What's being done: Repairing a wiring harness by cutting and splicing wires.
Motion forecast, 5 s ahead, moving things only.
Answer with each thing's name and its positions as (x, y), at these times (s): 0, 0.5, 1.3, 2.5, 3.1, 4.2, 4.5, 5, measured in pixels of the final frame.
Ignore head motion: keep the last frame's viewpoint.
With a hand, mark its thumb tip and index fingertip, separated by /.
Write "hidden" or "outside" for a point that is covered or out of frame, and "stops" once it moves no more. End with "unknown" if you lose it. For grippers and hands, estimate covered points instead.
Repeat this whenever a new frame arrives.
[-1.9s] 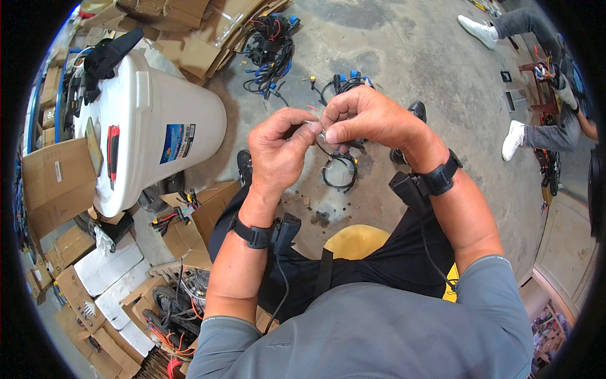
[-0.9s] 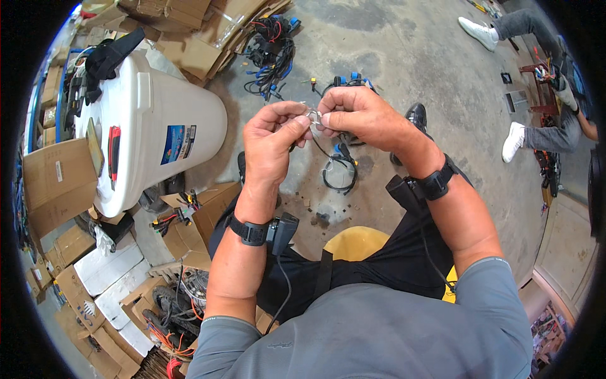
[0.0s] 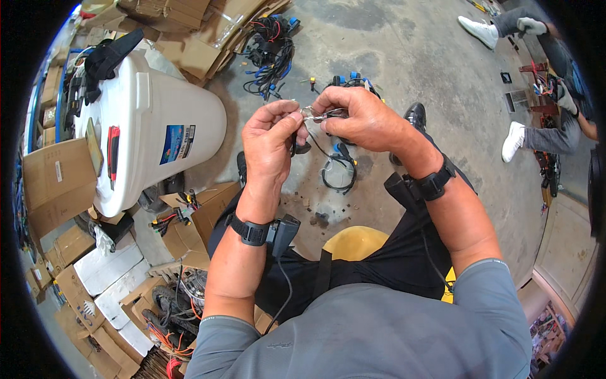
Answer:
black cable with exposed wires and blue connectors: (312, 117) (308, 114) (303, 135) (325, 223) (315, 213) stops
left hand: (296, 114)/(293, 104) (293, 118)/(289, 100) (287, 135)/(280, 120) (316, 223)/(318, 221) (308, 212)/(310, 212) (308, 207)/(309, 204) (303, 206)/(301, 202) (315, 218)/(306, 211)
right hand: (325, 123)/(319, 114) (322, 120)/(317, 112) (319, 140)/(313, 132) (334, 228)/(333, 225) (327, 220)/(327, 215) (328, 214)/(327, 206) (329, 212)/(332, 210) (331, 212)/(332, 214)

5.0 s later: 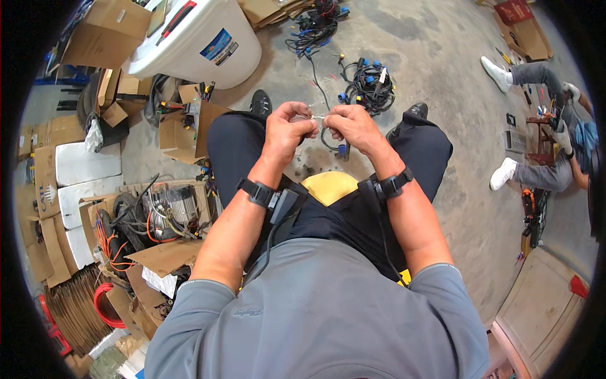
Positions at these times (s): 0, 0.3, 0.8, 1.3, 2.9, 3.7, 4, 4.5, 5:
black cable with exposed wires and blue connectors: (317, 117) (318, 119) (316, 123) (318, 122) (341, 102) (350, 174) (338, 152) (361, 87) (357, 82)
left hand: (313, 120)/(308, 111) (314, 123)/(312, 116) (313, 127)/(309, 120) (313, 122)/(311, 119) (335, 100)/(331, 98) (339, 168)/(341, 159) (331, 158)/(330, 147) (354, 90)/(348, 94) (355, 83)/(351, 88)
right hand: (328, 120)/(327, 127) (327, 122)/(327, 129) (323, 123)/(323, 129) (323, 123)/(322, 130) (344, 113)/(349, 110) (343, 180)/(331, 182) (334, 170)/(329, 171) (362, 102)/(371, 104) (367, 92)/(372, 93)

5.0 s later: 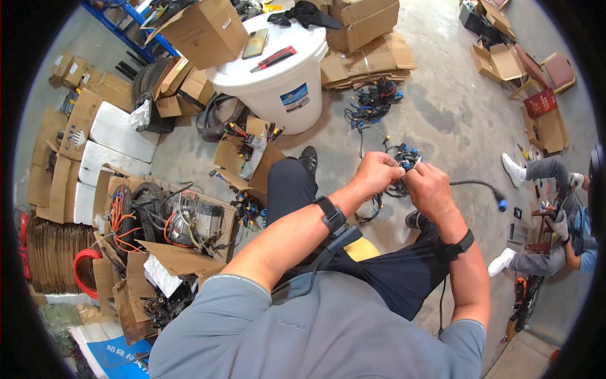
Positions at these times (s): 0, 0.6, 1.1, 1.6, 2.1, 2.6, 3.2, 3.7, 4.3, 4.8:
black cable with exposed wires and blue connectors: (405, 171) (391, 170) (384, 195) (384, 194) (379, 192) (376, 178) (371, 170) (386, 145) (397, 123) (396, 130)
left hand: (403, 171)/(399, 174) (390, 170)/(390, 169) (383, 187)/(386, 184) (381, 186)/(385, 182) (378, 187)/(380, 184) (373, 170)/(372, 171) (367, 165)/(366, 165) (381, 137)/(382, 137) (389, 115)/(391, 113) (390, 122)/(390, 120)
right hand: (411, 180)/(415, 182) (394, 179)/(399, 170) (389, 198)/(370, 200) (394, 199)/(376, 197) (381, 201)/(372, 201) (380, 187)/(383, 186) (375, 179)/(378, 173) (394, 150)/(391, 147) (409, 128)/(406, 128) (405, 129)/(403, 130)

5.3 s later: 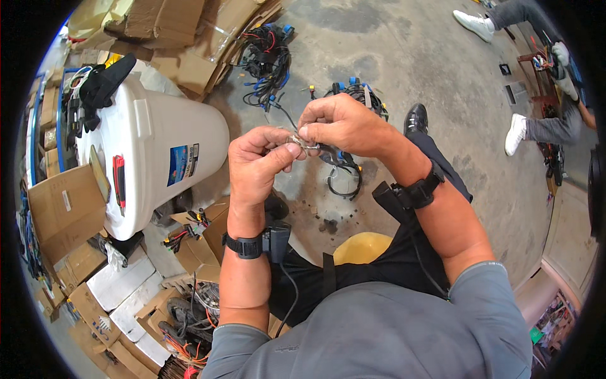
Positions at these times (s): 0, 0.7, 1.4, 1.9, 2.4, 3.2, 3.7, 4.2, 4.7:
black cable with exposed wires and blue connectors: (308, 146) (316, 148) (326, 146) (317, 131) (293, 117) (298, 118) (301, 123) (298, 128) (300, 132)
left hand: (295, 147)/(293, 139) (311, 155)/(309, 150) (322, 149)/(325, 136) (304, 145)/(307, 112) (291, 133)/(283, 105) (295, 135)/(286, 103) (290, 135)/(287, 107) (281, 127)/(280, 119) (287, 128)/(288, 122)
right hand: (304, 132)/(303, 137) (307, 133)/(307, 134) (322, 84)/(314, 94) (335, 78)/(328, 76) (318, 112)/(312, 111) (320, 111)/(310, 102) (321, 110)/(310, 103) (316, 118)/(311, 115) (313, 129)/(316, 127)

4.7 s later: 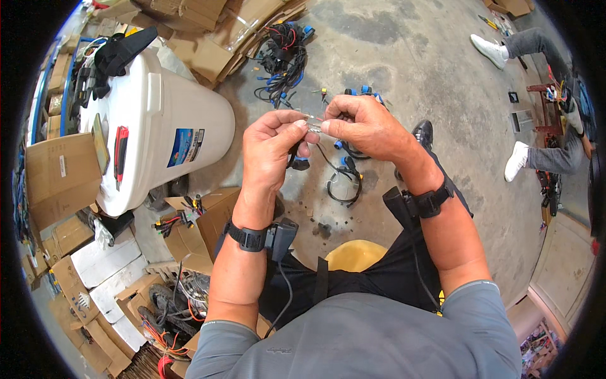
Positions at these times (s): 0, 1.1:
left hand: (301, 122)/(302, 117) (315, 136)/(322, 132)

